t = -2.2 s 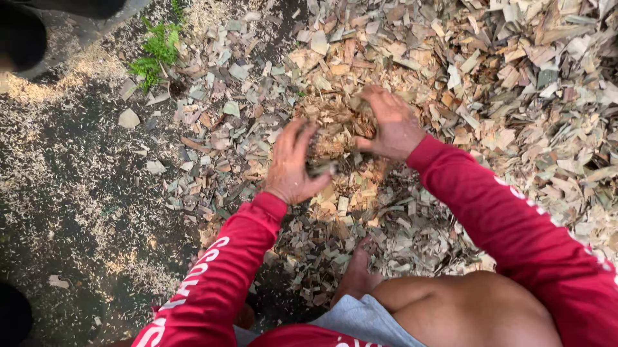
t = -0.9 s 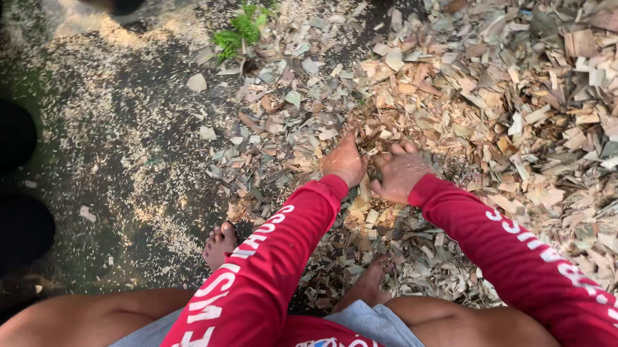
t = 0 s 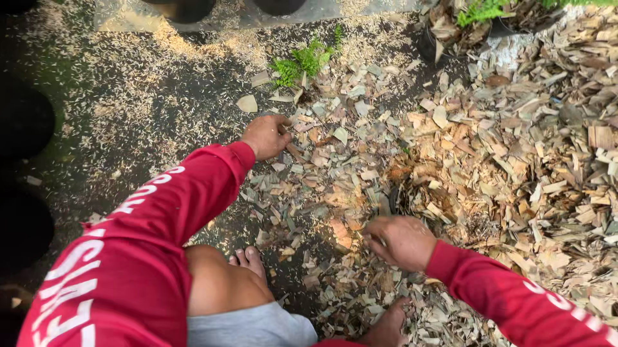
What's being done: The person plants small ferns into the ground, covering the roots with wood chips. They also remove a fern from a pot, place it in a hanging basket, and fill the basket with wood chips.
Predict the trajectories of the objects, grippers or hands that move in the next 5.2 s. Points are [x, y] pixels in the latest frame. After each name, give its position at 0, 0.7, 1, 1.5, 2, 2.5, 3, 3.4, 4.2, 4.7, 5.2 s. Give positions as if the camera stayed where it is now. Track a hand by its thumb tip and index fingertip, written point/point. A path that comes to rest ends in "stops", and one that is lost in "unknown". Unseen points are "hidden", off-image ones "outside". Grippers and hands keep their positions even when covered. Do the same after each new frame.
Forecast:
small green fern seedling: [287, 72] [287, 72] [284, 74] [277, 88] [297, 80] [347, 113] [361, 142] [382, 141] [463, 189] [413, 185] [404, 170]
left hand: [289, 137]/[289, 125] [289, 102]/[290, 100] [293, 99]/[292, 99] [290, 108]/[290, 114] [307, 110]/[298, 99] [344, 141]/[344, 135] [353, 159]/[358, 143] [375, 163]/[380, 142] [458, 208]/[455, 201] [408, 196]/[406, 184] [402, 187]/[397, 176]
right hand: [371, 239]/[371, 238] [302, 94]/[310, 88] [297, 102]/[302, 100] [343, 61]/[348, 58] [365, 104]/[363, 105] [358, 140]/[360, 134] [361, 165]/[368, 150] [375, 167]/[377, 158] [490, 246]/[502, 222] outside outside

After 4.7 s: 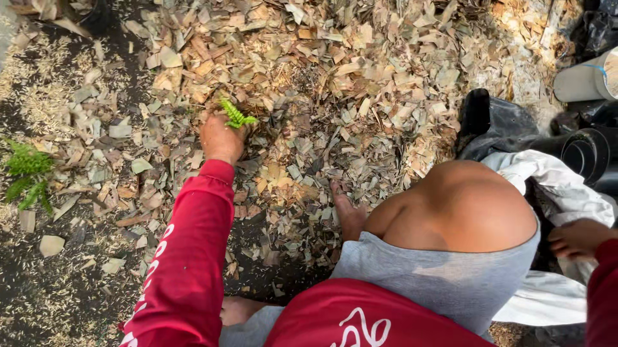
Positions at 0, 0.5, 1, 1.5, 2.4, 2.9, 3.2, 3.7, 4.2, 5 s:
small green fern seedling: [236, 115] [211, 118] [207, 130] [244, 121] [230, 122] [253, 127] [246, 126] [253, 137] stops
left hand: [244, 126]/[231, 121] [228, 130]/[214, 129] [226, 137]/[214, 135] [256, 131]/[247, 129] [244, 129]/[239, 129] [255, 132]/[243, 138] [251, 130]/[243, 139] [250, 136]/[239, 136] [251, 138]/[242, 142] [247, 137]/[237, 124]
right hand: [524, 179]/[537, 191] [506, 197]/[521, 202] [500, 194]/[511, 198] [526, 177]/[529, 177] [309, 111]/[294, 104] [496, 160]/[512, 164] [415, 112]/[427, 99] [312, 102]/[312, 80] [279, 104]/[265, 77] [241, 98]/[242, 91]

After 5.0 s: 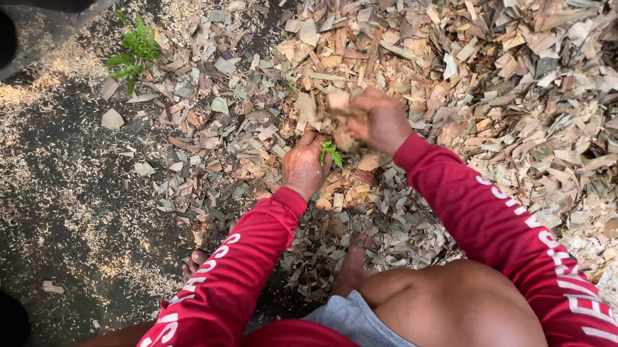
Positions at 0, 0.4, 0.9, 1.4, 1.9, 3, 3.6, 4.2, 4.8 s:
small green fern seedling: [330, 152] [332, 152] [331, 150] [334, 116] [336, 115] [333, 138] [340, 140] [343, 138] [340, 142]
left hand: [326, 153]/[325, 137] [326, 151]/[329, 136] [328, 155]/[323, 144] [332, 139]/[319, 128] [325, 136]/[319, 127] [328, 152]/[316, 124] [308, 126]/[311, 100] [337, 155]/[333, 132] [333, 146]/[330, 133]
right hand: [346, 117]/[351, 111] [340, 133]/[338, 126] [363, 184]/[362, 157] [350, 203]/[334, 177] [343, 194]/[351, 172] [363, 146]/[361, 130] [360, 216]/[350, 185] [412, 141]/[406, 141] [353, 149]/[355, 135]

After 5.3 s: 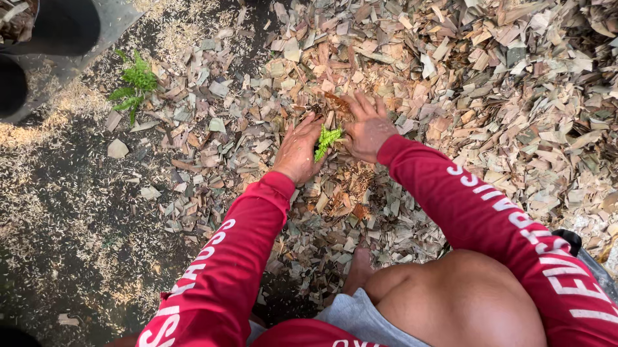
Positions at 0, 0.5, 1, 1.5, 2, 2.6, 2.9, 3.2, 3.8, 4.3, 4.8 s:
left hand: [327, 157]/[323, 126] [322, 171]/[317, 123] [313, 168]/[316, 131] [315, 165]/[315, 130] [323, 163]/[313, 136] [316, 166]/[311, 165] [314, 155]/[312, 131] [303, 133]/[302, 119] [314, 134]/[315, 122] [310, 136]/[314, 118] [308, 147]/[309, 128]
right hand: [348, 144]/[349, 133] [348, 157]/[334, 119] [348, 152]/[348, 129] [359, 174]/[352, 151] [345, 189]/[350, 167] [344, 186]/[342, 169] [359, 141]/[341, 122] [375, 100]/[376, 84] [351, 132]/[346, 120] [356, 134]/[337, 112] [347, 140]/[331, 116]

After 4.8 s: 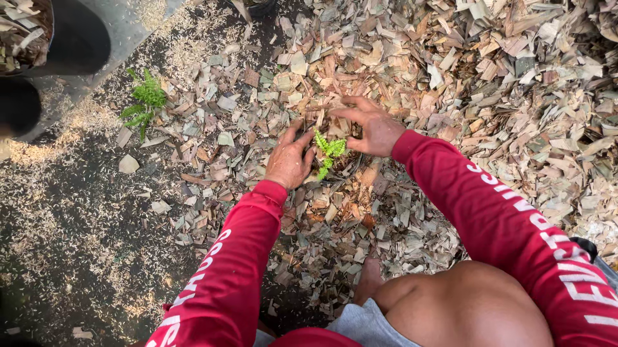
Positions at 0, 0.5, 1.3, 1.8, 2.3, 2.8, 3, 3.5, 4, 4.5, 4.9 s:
small green fern seedling: [329, 151] [329, 151] [329, 151] [329, 151] [323, 153] [191, 48] outside outside hidden hidden hidden
small black pot filled with wood chips: [333, 150] [333, 150] [333, 150] [333, 150] [322, 155] [193, 48] outside outside stops
left hand: [312, 150]/[312, 131] [321, 169]/[318, 131] [324, 162]/[322, 138] [312, 180]/[296, 158] [312, 174]/[305, 172] [204, 81]/[201, 86] [156, 8]/[163, 13] [168, 1]/[154, 3] [333, 149]/[306, 119] [361, 153]/[356, 148] [307, 146]/[299, 111]
right hand: [350, 142]/[334, 119] [359, 155]/[355, 130] [351, 185]/[348, 158] [358, 174]/[356, 164] [369, 156]/[378, 135] [365, 154]/[376, 115] [366, 157]/[376, 112] [363, 157]/[369, 112] [409, 152]/[414, 130] [433, 159]/[441, 162] [404, 267]/[382, 250]

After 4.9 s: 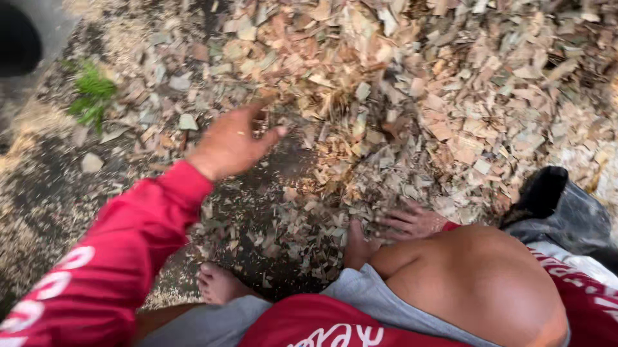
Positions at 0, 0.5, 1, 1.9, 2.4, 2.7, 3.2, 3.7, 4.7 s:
black hanging basket with wire hanger: hidden outside outside hidden hidden [232, 131] [285, 117] stops
handful of wood chips: hidden hidden hidden hidden hidden hidden hidden [467, 5] [339, 61]
left hand: [282, 134]/[269, 98] outside outside unknown
right hand: [400, 238]/[377, 225] [361, 199]/[334, 167] [328, 147]/[307, 118] [321, 165]/[289, 160] [284, 142]/[243, 122] [346, 86]/[334, 61] outside [436, 8]/outside [341, 100]/[334, 87]

